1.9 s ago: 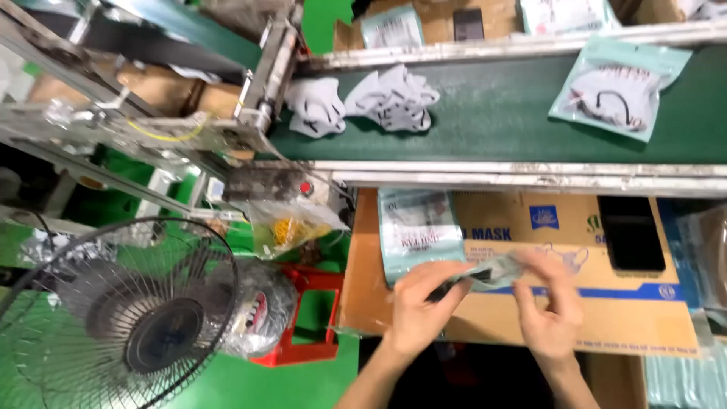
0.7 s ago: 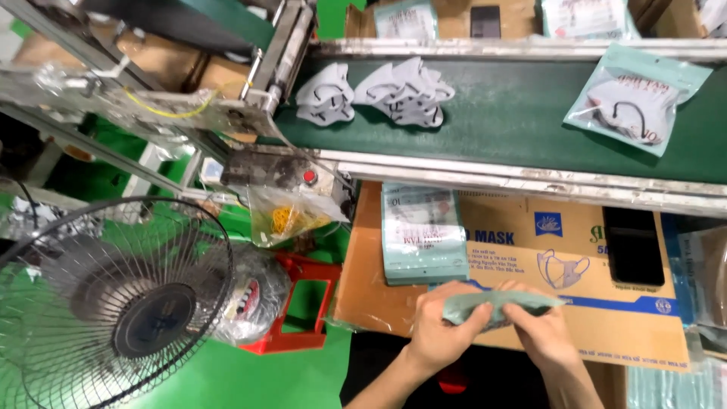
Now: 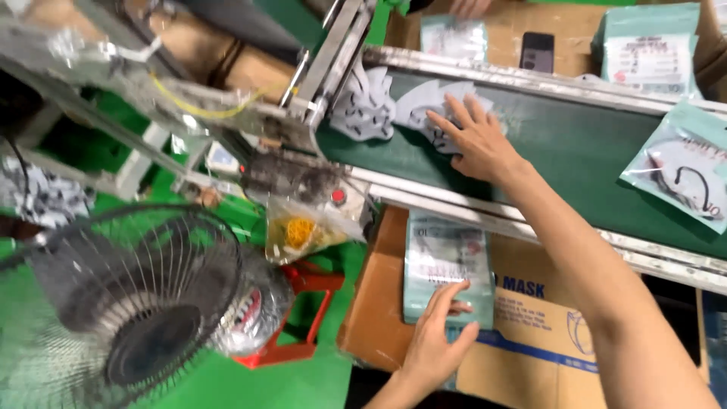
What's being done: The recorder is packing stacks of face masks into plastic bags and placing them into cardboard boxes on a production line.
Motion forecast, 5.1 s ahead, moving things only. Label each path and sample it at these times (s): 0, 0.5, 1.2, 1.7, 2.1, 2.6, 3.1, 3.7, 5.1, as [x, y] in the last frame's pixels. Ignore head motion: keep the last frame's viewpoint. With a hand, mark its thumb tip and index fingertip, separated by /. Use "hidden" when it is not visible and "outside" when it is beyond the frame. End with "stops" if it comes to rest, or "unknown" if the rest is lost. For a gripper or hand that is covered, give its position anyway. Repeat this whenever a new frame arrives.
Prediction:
stack of grey face masks: [445, 114] [550, 293] [576, 343] [559, 347] [549, 340] [614, 320] [476, 323] [517, 325] hidden
teal plastic mask bag: hidden hidden hidden hidden hidden [440, 239] [444, 251] [485, 274] [523, 331]
left hand: [475, 328]/[467, 284] [512, 293]/[525, 270] [591, 390]/[594, 313] [566, 373]/[581, 324] [597, 382]/[578, 315] [497, 289]/[504, 279] [483, 317]/[485, 308] [514, 372]/[507, 368] [557, 400]/[560, 383]
right hand: [462, 151]/[431, 115] [581, 328]/[586, 275] [590, 371]/[638, 320] [587, 384]/[646, 326] [578, 366]/[595, 338] [655, 341]/[665, 330] [512, 320]/[508, 305] [528, 338]/[541, 329] [558, 377]/[564, 358]

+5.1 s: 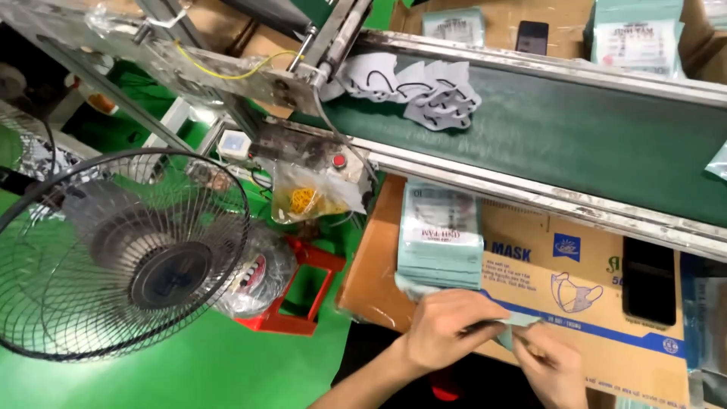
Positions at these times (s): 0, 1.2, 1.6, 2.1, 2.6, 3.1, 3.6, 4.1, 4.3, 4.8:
teal plastic mask bag: [500, 327] [507, 358] [531, 348] [719, 219] [719, 219] [719, 219] [719, 219] hidden hidden hidden
stack of grey face masks: [441, 97] [441, 97] [441, 97] [441, 97] [499, 185] [541, 318] [537, 329] [539, 312] [461, 297] [479, 312]
teal plastic mask bag: hidden hidden hidden hidden hidden hidden hidden [446, 250] [438, 242] [468, 245]
left hand: [500, 334]/[503, 317] [496, 333]/[494, 323] [497, 306]/[495, 305] [452, 271]/[450, 247] [493, 252]/[494, 210] [522, 349]/[521, 275] [534, 352]/[526, 285] [454, 283]/[456, 271] [439, 279]/[444, 275] [473, 281]/[475, 275]
right hand: [517, 344]/[523, 325] [525, 344]/[518, 338] [527, 328]/[527, 325] [561, 203]/[594, 141] [532, 204]/[516, 187] [536, 336]/[586, 298] [522, 343]/[577, 301] [560, 315]/[554, 306] [496, 293]/[492, 283] [491, 305]/[502, 300]

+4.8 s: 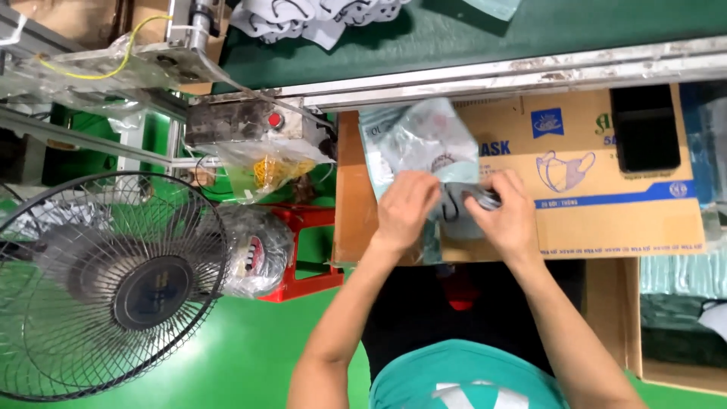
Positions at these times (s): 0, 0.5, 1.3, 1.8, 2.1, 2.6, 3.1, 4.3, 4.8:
stack of grey face masks: [463, 208] [490, 199] hidden hidden hidden hidden hidden hidden hidden
teal plastic mask bag: [423, 148] [427, 155] [466, 221] [467, 233] [487, 228] [677, 92] outside stops
stack of grey face masks: hidden [296, 6] [296, 6] [296, 6] [296, 6] [296, 6] outside [512, 174] [515, 201]
left hand: [434, 186]/[430, 180] [473, 205]/[445, 182] [524, 232]/[537, 205] [458, 211]/[463, 208] [482, 204]/[484, 202] [451, 196]/[438, 162] [411, 218]/[399, 187] [499, 191]/[503, 157] [503, 221]/[497, 182]
right hand: [467, 199]/[477, 189] [497, 185]/[513, 166] [529, 238]/[536, 213] [564, 202]/[564, 193] [554, 204]/[554, 206] [674, 127]/[688, 119] [358, 32]/[303, 20] [671, 152]/[698, 111] outside

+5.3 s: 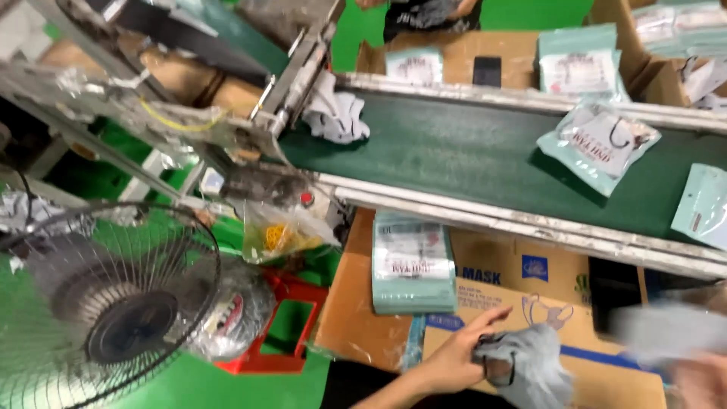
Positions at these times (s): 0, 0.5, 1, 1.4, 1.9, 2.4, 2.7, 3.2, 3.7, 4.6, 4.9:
stack of grey face masks: [525, 364] [510, 332] [497, 315] [495, 302] [449, 313] [451, 296] [443, 280] hidden hidden hidden hidden
teal plastic mask bag: hidden hidden hidden [411, 248] [415, 247] [436, 248] [423, 247] [501, 286] [484, 315] [468, 339] [475, 322]
left hand: [508, 370]/[514, 341] [488, 365]/[478, 288] [481, 330]/[481, 280] [414, 288]/[417, 278] [422, 282]/[425, 276] [435, 296]/[435, 290] [430, 286]/[428, 275] [473, 309]/[475, 277] [420, 293]/[433, 279] [435, 311]/[436, 299] [461, 318]/[461, 313]
right hand: [689, 342]/[694, 337] [500, 344]/[529, 301] [514, 326]/[516, 297] [518, 306]/[515, 295] [453, 305]/[462, 303] [467, 294]/[470, 283] [459, 308]/[455, 298] [483, 317]/[490, 300] [505, 309]/[507, 299] [494, 323]/[492, 317] [477, 325]/[477, 322]

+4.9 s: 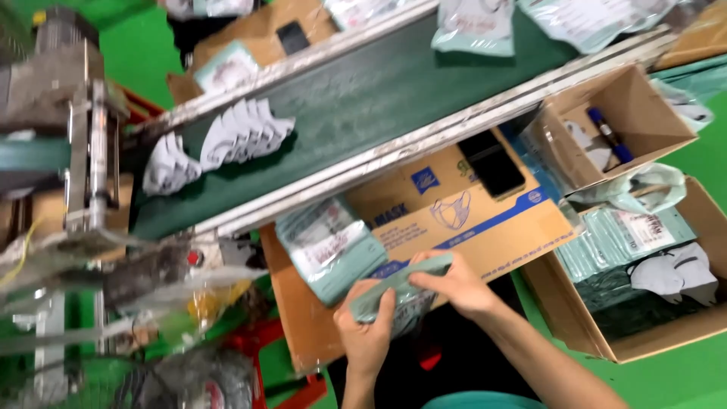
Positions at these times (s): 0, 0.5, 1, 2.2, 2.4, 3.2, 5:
teal plastic mask bag: [398, 290] [419, 104] hidden hidden hidden hidden hidden
stack of grey face masks: [247, 133] [247, 133] [246, 171] [426, 245] [437, 230] [392, 269] hidden
teal plastic mask bag: hidden hidden hidden [318, 254] [321, 252] [340, 249] [399, 300]
left hand: [390, 291]/[388, 286] [353, 295]/[332, 270] [277, 275]/[229, 256] [413, 274]/[377, 243] [352, 279]/[344, 268] [374, 285]/[367, 283] [359, 306]/[357, 294]
right hand: [411, 284]/[410, 281] [333, 171]/[296, 141] [272, 167]/[260, 167] [434, 250]/[428, 246] [443, 229]/[438, 223] [390, 260]/[393, 247] [459, 264]/[455, 261]

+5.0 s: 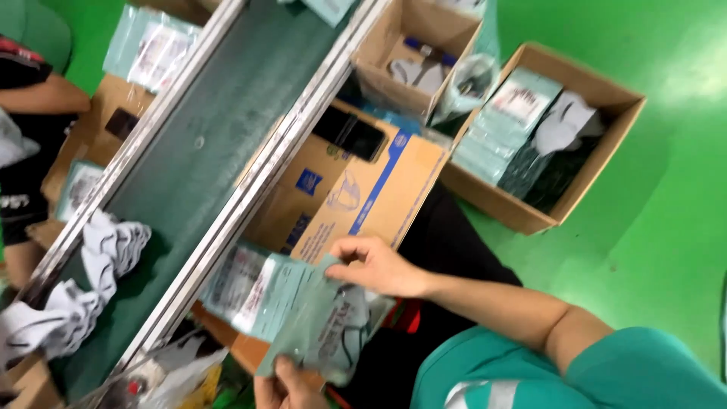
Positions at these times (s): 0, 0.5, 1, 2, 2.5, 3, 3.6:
teal plastic mask bag: [324, 324] [329, 305] [325, 320] outside outside outside hidden
pile of empty teal bags: [256, 291] [256, 291] [256, 291] [256, 291] [243, 309] [246, 300] [275, 297]
right hand: [331, 274]/[329, 272] [325, 265]/[327, 267] [328, 317]/[318, 305] [160, 330]/[109, 347] [272, 284]/[268, 249] [276, 288]/[265, 259] [292, 282]/[283, 250]

